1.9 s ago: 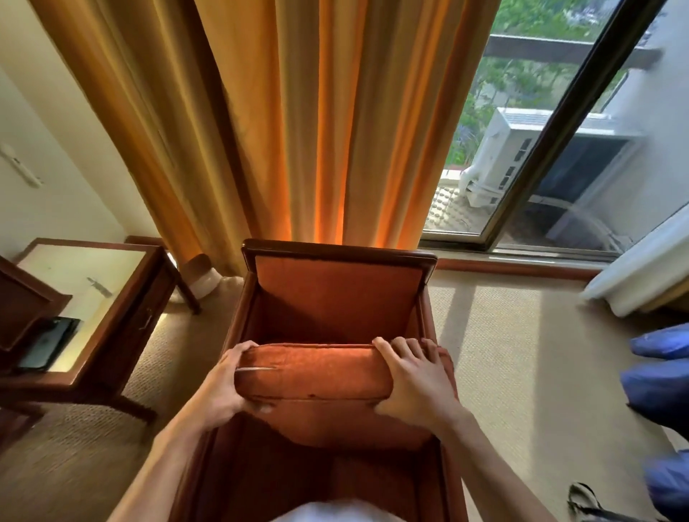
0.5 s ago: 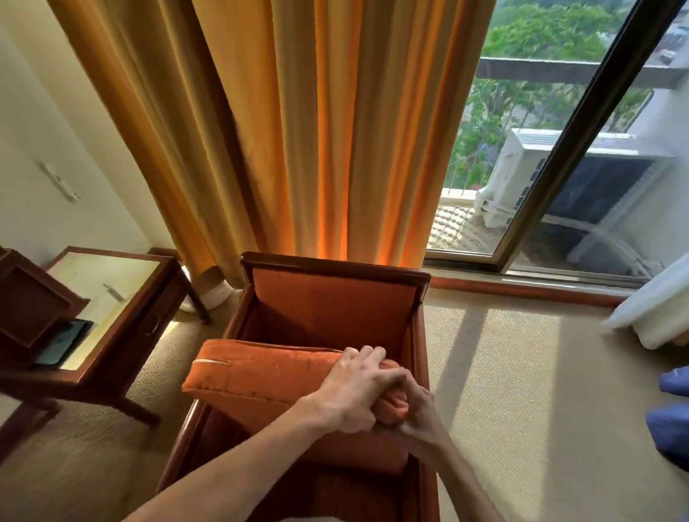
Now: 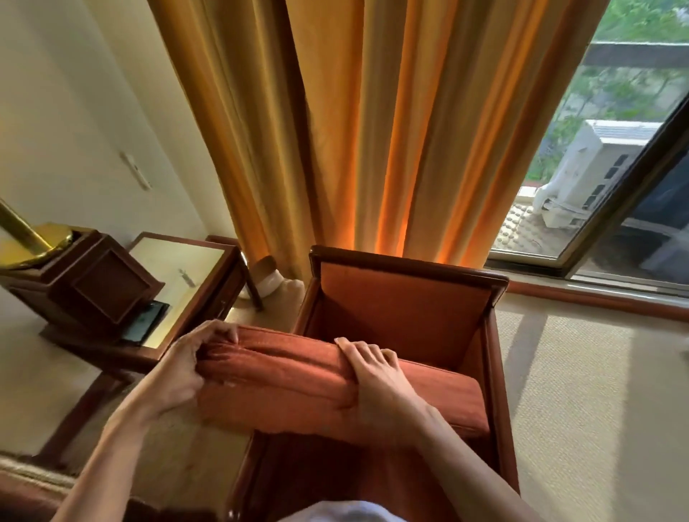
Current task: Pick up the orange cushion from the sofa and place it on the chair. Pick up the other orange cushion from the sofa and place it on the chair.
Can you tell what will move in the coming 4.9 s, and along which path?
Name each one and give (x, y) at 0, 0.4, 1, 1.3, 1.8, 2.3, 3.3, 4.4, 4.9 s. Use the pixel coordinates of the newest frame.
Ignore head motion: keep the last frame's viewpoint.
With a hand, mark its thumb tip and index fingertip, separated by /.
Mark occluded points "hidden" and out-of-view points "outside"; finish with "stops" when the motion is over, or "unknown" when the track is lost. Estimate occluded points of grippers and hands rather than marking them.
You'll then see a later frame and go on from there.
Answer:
orange cushion: (334, 390) (325, 383) (342, 375) (409, 376) (390, 390) (395, 349) (401, 310) (380, 319) (380, 319)
left hand: (239, 385)/(243, 348) (224, 368)/(234, 307) (313, 376)/(318, 311) (373, 384)/(374, 319) (347, 396)/(361, 349) (362, 338)/(366, 305) (370, 308)/(372, 272) (362, 294)/(321, 253) outside
right hand: (330, 414)/(340, 337) (388, 415)/(394, 368) (396, 388)/(399, 347) (465, 387)/(463, 352) (432, 426)/(447, 368) (447, 355)/(454, 327) (429, 320)/(445, 288) (372, 284)/(405, 251) outside/(60, 366)

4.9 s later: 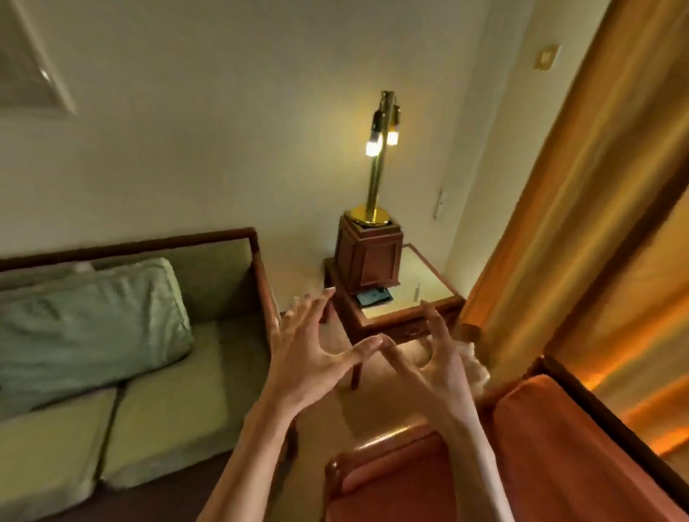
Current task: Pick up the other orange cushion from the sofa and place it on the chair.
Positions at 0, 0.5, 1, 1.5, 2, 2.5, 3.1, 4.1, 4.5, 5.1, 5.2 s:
left hand: (378, 343)/(335, 282) outside outside outside outside outside outside outside outside outside outside
right hand: (379, 341)/(424, 293) outside outside outside outside outside outside outside outside outside outside

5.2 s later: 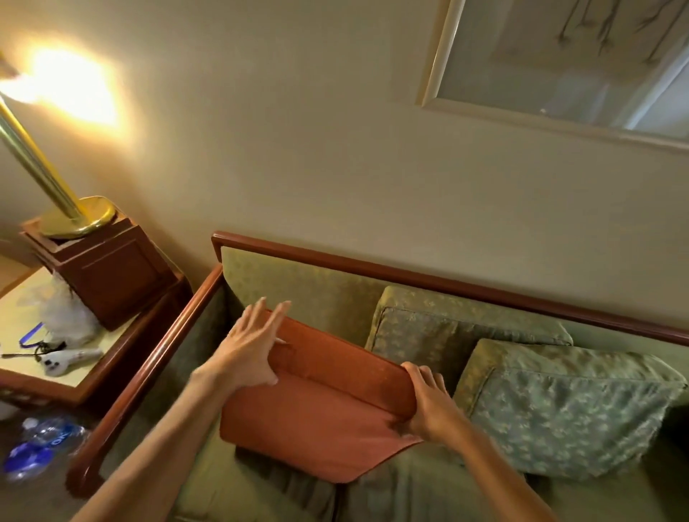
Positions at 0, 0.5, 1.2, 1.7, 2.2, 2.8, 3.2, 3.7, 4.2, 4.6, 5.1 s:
orange cushion: (321, 398) (314, 402) (357, 424) (335, 423) (343, 421) outside outside hidden hidden hidden outside
left hand: (278, 380)/(281, 298) (389, 436)/(425, 354) (286, 426)/(277, 349) (262, 427)/(258, 363) (316, 449)/(305, 392) outside unknown
right hand: (390, 433)/(399, 364) (386, 435)/(402, 365) (322, 429)/(333, 360) (360, 455)/(364, 380) (359, 449)/(364, 392) outside/(306, 515) unknown

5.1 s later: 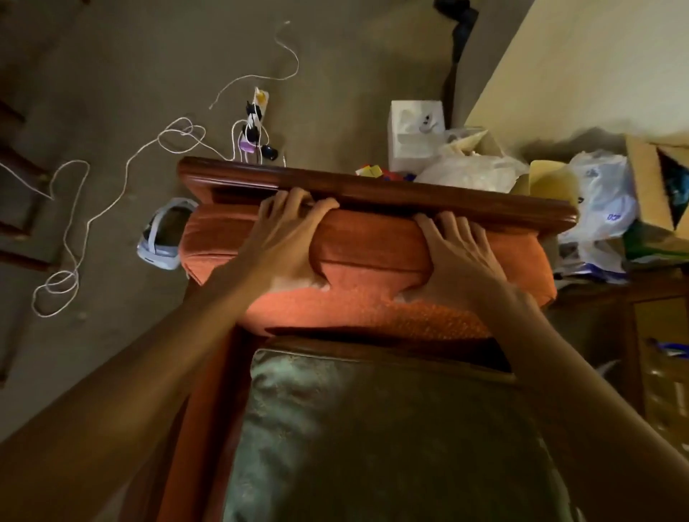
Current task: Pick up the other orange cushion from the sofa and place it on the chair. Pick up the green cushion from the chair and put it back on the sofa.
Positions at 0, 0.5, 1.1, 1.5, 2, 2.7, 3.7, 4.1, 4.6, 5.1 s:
orange cushion: (368, 274) (372, 276) (341, 285) (341, 285) (341, 285) hidden hidden hidden hidden hidden
green leaf-patterned cushion: (393, 441) (393, 441) (396, 477) outside outside outside outside outside hidden hidden
left hand: (330, 293)/(335, 203) (261, 274)/(263, 208) (347, 440)/(346, 346) outside/(369, 470) unknown
right hand: (393, 296)/(418, 208) (468, 292)/(475, 245) (391, 443)/(411, 398) outside unknown

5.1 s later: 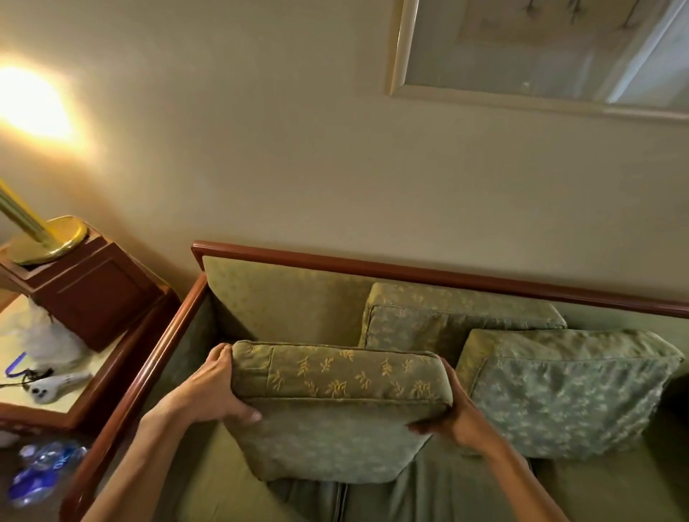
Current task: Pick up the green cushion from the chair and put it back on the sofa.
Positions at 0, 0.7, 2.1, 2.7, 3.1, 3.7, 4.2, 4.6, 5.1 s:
green leaf-patterned cushion: (336, 411) (370, 431) (283, 350) (286, 322) (283, 319) (263, 321) stops
left hand: (265, 414)/(234, 337) (405, 439)/(416, 336) (184, 325)/(192, 287) (225, 293)/(221, 252) (223, 293)/(212, 252) (367, 308)/(364, 274) (577, 413)/(542, 356) (574, 391)/(539, 341) (567, 394)/(536, 332)
right hand: (413, 439)/(430, 362) (394, 435)/(411, 355) (325, 339)/(332, 305) (322, 307)/(331, 268) (315, 306)/(331, 264) (367, 301)/(417, 287) (596, 403)/(616, 362) (604, 391)/(617, 353) (641, 380)/(644, 331)

